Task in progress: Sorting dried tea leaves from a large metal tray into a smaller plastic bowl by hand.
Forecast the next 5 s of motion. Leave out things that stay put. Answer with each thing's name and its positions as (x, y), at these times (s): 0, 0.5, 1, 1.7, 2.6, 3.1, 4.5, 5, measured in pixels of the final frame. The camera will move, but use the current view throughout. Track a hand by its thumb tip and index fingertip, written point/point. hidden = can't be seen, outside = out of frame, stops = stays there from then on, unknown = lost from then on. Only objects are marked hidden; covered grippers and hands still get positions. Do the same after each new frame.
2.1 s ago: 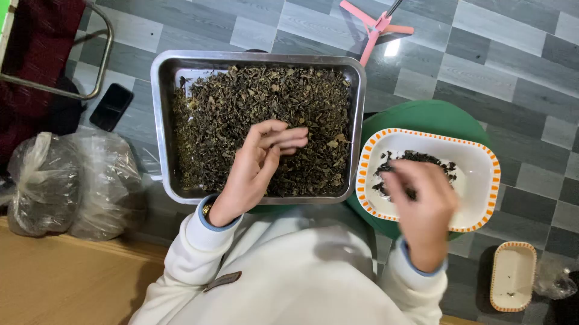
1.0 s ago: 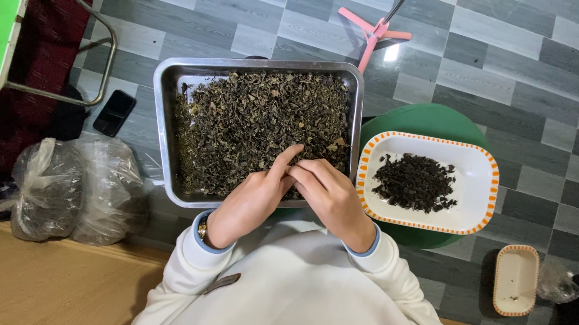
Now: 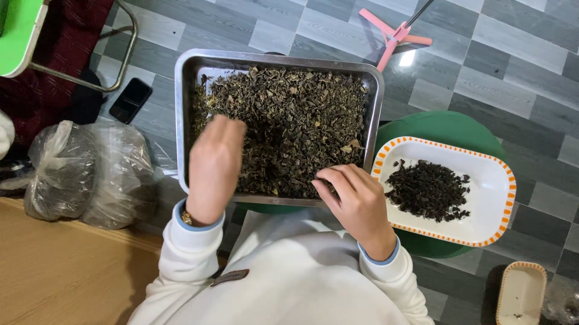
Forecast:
left hand: (239, 128)/(241, 128) (286, 149)/(264, 105) (291, 154)/(278, 106) (287, 151)/(285, 111) (293, 149)/(299, 119) (293, 149)/(298, 122) (298, 151)/(306, 139) (300, 151)/(305, 144)
right hand: (316, 175)/(319, 176) (317, 177)/(318, 175) (315, 175)/(317, 173) (299, 167)/(310, 138) (321, 155)/(320, 135) (314, 152)/(319, 135) (319, 152)/(317, 149) (321, 152)/(317, 150)

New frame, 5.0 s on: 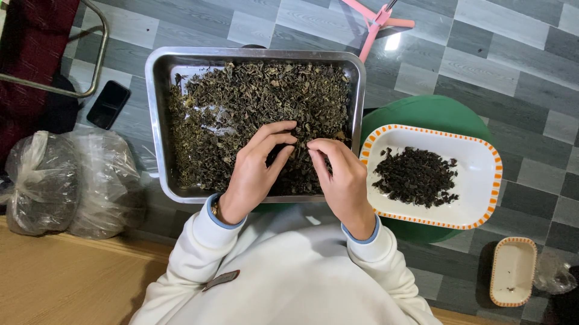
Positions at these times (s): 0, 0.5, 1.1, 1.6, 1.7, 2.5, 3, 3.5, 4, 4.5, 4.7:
small dark tea leaf: (305, 147) (297, 146) (289, 146) (291, 146) (291, 145) (291, 148) hidden hidden hidden hidden hidden
left hand: (292, 147)/(297, 139) (285, 142)/(293, 139) (284, 147)/(286, 141) (283, 144)/(290, 139) (282, 144)/(290, 139) (279, 141)/(281, 134) (271, 140)/(272, 130) (279, 155)/(271, 140) (281, 174)/(266, 129) (272, 164)/(267, 117) (273, 162)/(269, 115)
right hand: (313, 147)/(309, 145) (304, 147)/(302, 144) (295, 147)/(290, 143) (298, 144)/(295, 145) (298, 143)/(296, 145) (297, 148)/(293, 142) (386, 161)/(384, 155) (407, 179)/(411, 173) (294, 160)/(305, 127) (297, 159)/(290, 127) (295, 159)/(287, 129)

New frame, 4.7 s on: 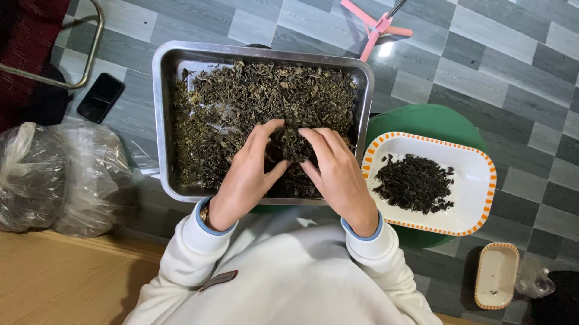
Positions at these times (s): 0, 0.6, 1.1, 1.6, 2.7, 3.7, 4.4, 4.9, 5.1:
clump of dried tea leaves: (291, 144) (290, 143) (293, 142) (292, 143) (284, 155) (288, 152) (290, 150) hidden hidden
left hand: (283, 163)/(281, 116) (287, 155)/(284, 119) (289, 152)/(287, 125) (293, 155)/(296, 125) (287, 161)/(299, 124) (286, 158)/(293, 127) (287, 157)/(296, 127) (281, 156)/(295, 142) (287, 163)/(294, 145)
right hand: (304, 161)/(299, 130) (299, 161)/(297, 128) (302, 156)/(302, 129) (309, 150)/(304, 131) (297, 149)/(291, 147) (298, 149)/(298, 148) (302, 147)/(300, 155) (384, 169)/(386, 171) (416, 183)/(424, 184)

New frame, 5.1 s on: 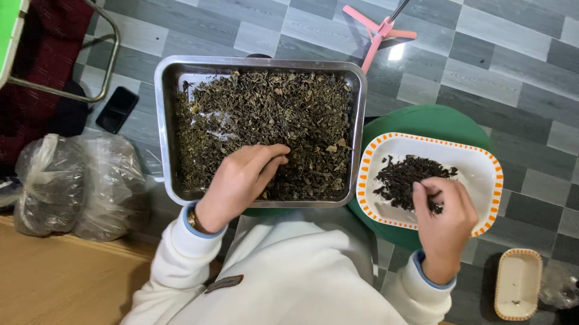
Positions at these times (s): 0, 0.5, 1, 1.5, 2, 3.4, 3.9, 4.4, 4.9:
left hand: (280, 165)/(285, 148) (301, 152)/(300, 89) (300, 150)/(305, 113) (264, 112)/(295, 102) (301, 159)/(320, 118) (312, 116)/(314, 113) (299, 116)/(306, 115) (311, 118)/(310, 111) (307, 176)/(315, 168)
right hand: (417, 185)/(425, 185) (419, 191)/(424, 190) (416, 191)/(422, 189) (420, 183)/(419, 188) (417, 184)/(418, 188) (415, 190)/(418, 192) (415, 197)/(423, 195) (418, 189)/(420, 191) (313, 177)/(316, 171)

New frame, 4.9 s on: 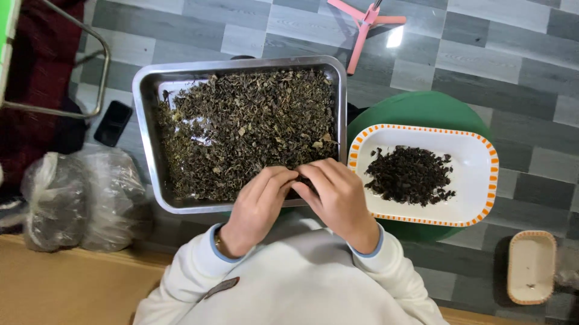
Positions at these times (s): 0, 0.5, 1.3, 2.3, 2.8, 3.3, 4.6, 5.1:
left hand: (289, 177)/(295, 169) (284, 176)/(287, 172) (269, 172)/(261, 173) (291, 156)/(290, 154) (293, 157)/(287, 154) (298, 177)/(294, 175) (246, 139)/(255, 128) (249, 145)/(251, 139)
right hand: (293, 178)/(297, 172) (295, 178)/(294, 180) (391, 178)/(389, 181) (303, 159)/(298, 158) (318, 161)/(313, 161) (328, 171)/(324, 172) (349, 181)/(354, 171) (355, 180)/(358, 169)

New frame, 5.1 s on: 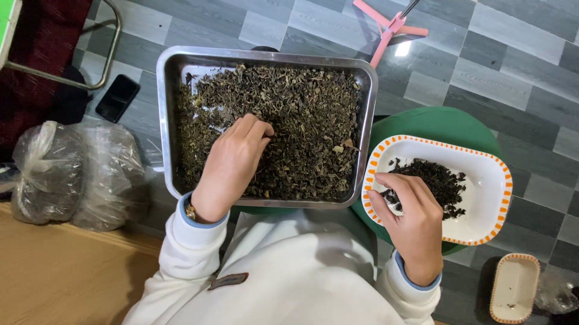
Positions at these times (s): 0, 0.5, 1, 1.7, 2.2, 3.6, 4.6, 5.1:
small dark tea leaf: hidden hidden hidden hidden hidden (288, 102) (279, 132) (293, 148)
left hand: (267, 138)/(269, 133) (260, 119)/(280, 101) (267, 113)/(278, 107) (281, 106)/(279, 109) (297, 88)/(301, 88) (283, 105)/(288, 95) (275, 132)/(281, 123) (286, 150)/(290, 143)
right hand: (371, 185)/(376, 175) (371, 192)/(380, 177) (369, 193)/(379, 179) (368, 187)/(375, 177) (368, 194)/(377, 180) (363, 187)/(369, 179) (338, 185)/(341, 174) (290, 176)/(291, 154)

